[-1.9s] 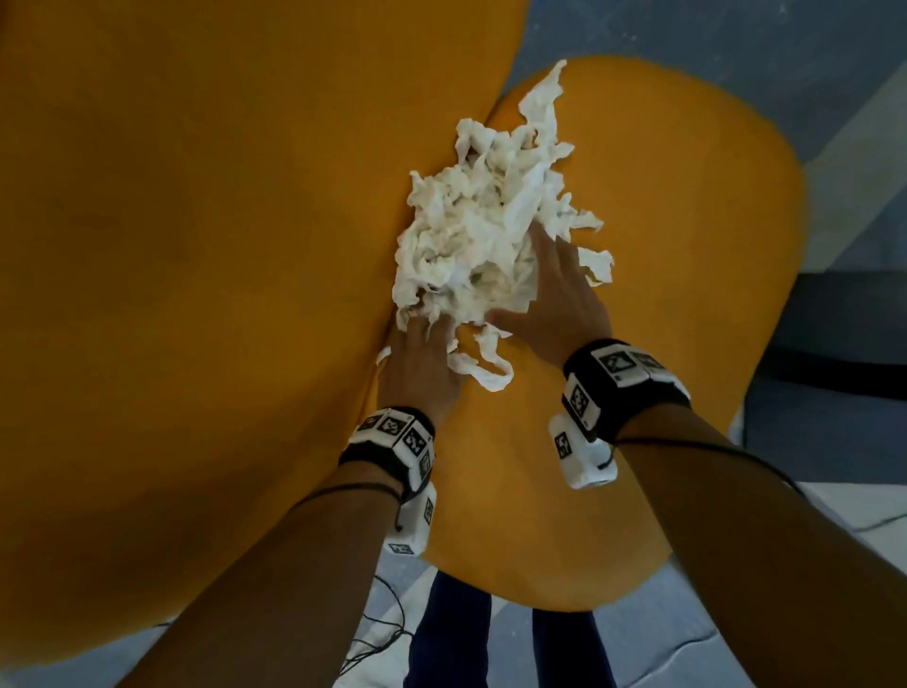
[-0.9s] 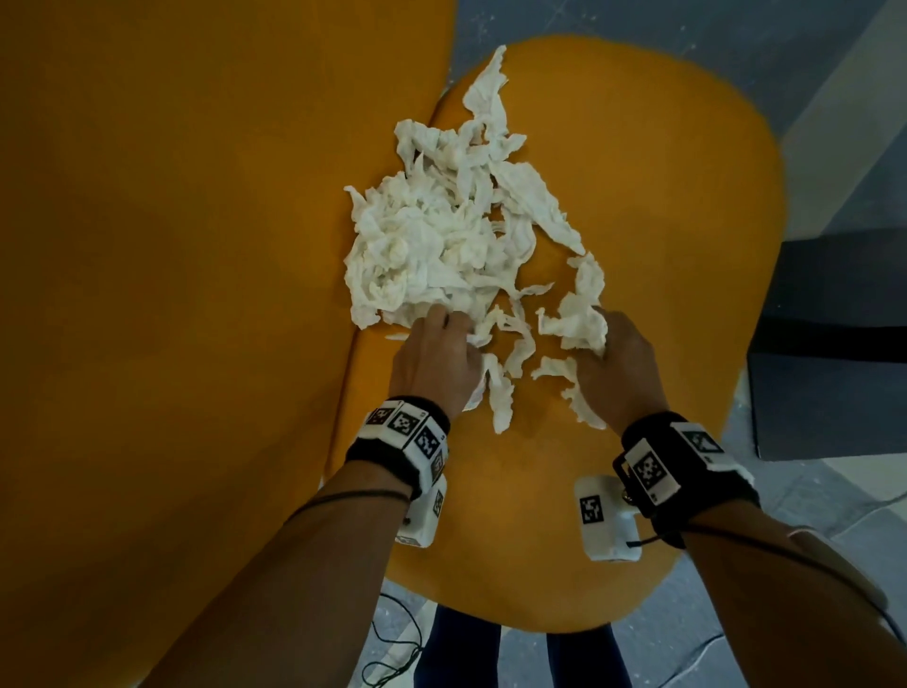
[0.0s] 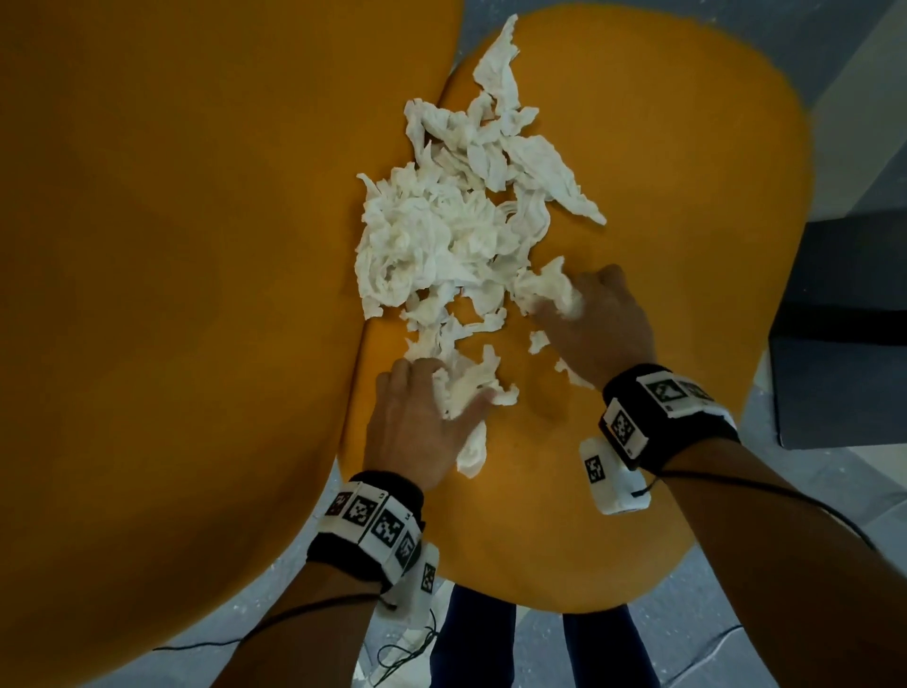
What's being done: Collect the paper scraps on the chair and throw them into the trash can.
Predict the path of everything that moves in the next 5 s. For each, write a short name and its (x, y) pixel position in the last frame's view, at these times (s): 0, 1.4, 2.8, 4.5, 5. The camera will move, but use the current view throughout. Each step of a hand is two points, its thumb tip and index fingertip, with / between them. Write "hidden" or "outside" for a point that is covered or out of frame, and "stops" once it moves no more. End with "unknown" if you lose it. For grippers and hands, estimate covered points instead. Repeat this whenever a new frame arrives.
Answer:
handful of white paper scraps: (465, 386) (470, 417) (470, 445) (895, 628) hidden
handful of white paper scraps: (550, 294) (644, 452) (638, 479) (868, 659) hidden
left hand: (487, 394)/(448, 370) (476, 434)/(447, 398) (459, 409)/(455, 371) (884, 635)/(888, 622) (872, 662)/(880, 655)
right hand: (538, 306)/(564, 305) (628, 408)/(617, 418) (615, 430)/(638, 467) outside/(875, 622) outside

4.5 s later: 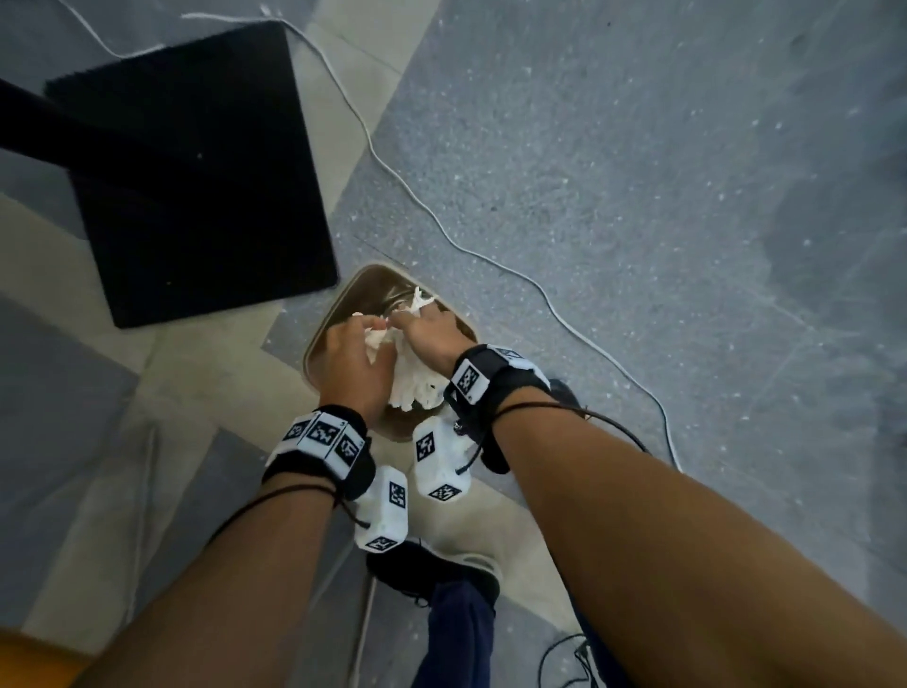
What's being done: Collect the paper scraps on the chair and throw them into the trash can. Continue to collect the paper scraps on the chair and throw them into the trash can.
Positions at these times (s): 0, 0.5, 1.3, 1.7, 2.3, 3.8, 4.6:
left hand: (390, 346)/(385, 327) (358, 449)/(365, 416) unknown
right hand: (390, 315)/(410, 310) (467, 393)/(455, 380) unknown

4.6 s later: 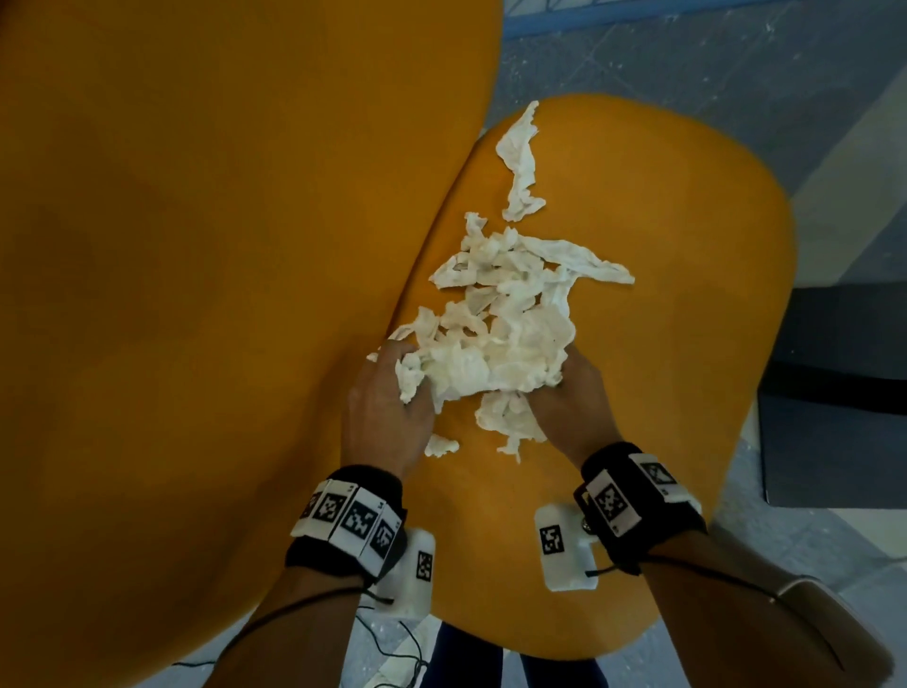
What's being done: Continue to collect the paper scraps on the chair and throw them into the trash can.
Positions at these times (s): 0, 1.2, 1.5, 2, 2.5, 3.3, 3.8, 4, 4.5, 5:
handful of white paper scraps: (415, 369) (436, 395) (452, 430) (514, 479) (529, 460) (512, 491) (615, 512) (715, 588) outside outside
handful of white paper scraps: (524, 362) (613, 404) (656, 420) (635, 434) (570, 485) (698, 479) (746, 547) (832, 639) outside outside
left hand: (429, 379)/(420, 351) (459, 411)/(425, 402) (449, 444)/(455, 417) (516, 502)/(515, 473) (515, 491)/(540, 439) (532, 504)/(539, 484) (634, 499)/(634, 473) (722, 570)/(773, 608) outside outside
right hand: (521, 368)/(513, 347) (576, 429)/(582, 419) (620, 444)/(604, 432) (610, 470)/(613, 447) (564, 517)/(591, 467) (692, 471)/(694, 450) (808, 515)/(752, 540) (893, 613)/(846, 577) outside outside

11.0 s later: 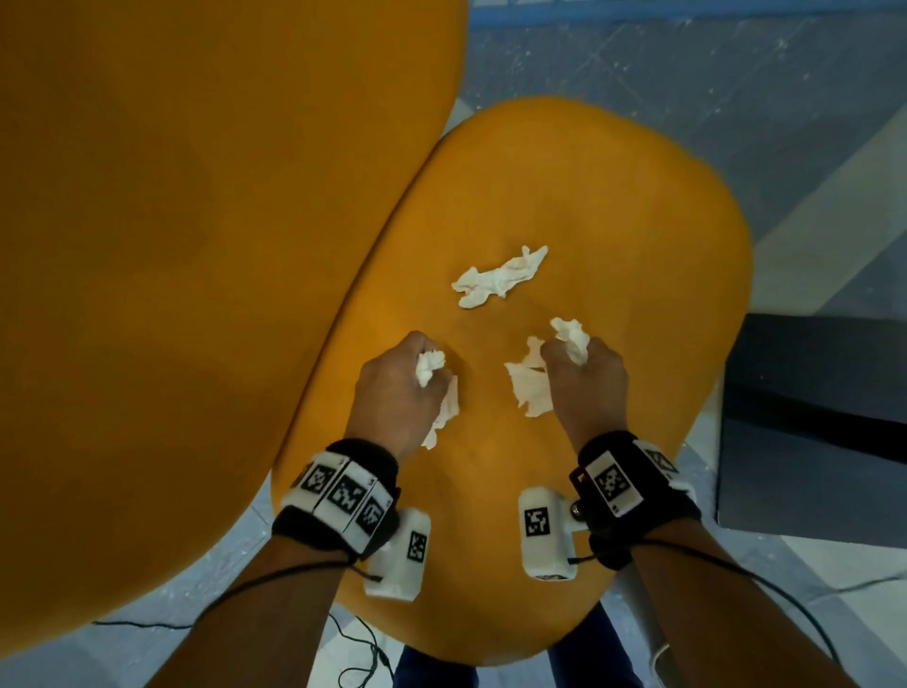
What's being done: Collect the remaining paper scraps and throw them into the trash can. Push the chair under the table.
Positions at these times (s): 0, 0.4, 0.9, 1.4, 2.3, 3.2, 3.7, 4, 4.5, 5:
handful of white paper scraps: (435, 380) (489, 289) (480, 417) (523, 511) outside outside hidden hidden hidden hidden
handful of white paper scraps: (546, 366) (601, 383) (603, 448) (598, 511) hidden (720, 681) hidden hidden hidden hidden
left hand: (451, 363)/(441, 361) (506, 300)/(484, 303) (488, 369)/(505, 385) (527, 491)/(550, 505) outside outside outside unknown
right hand: (546, 338)/(551, 353) (600, 331)/(609, 378) (638, 405)/(638, 380) (673, 459)/(629, 457) outside outside outside unknown

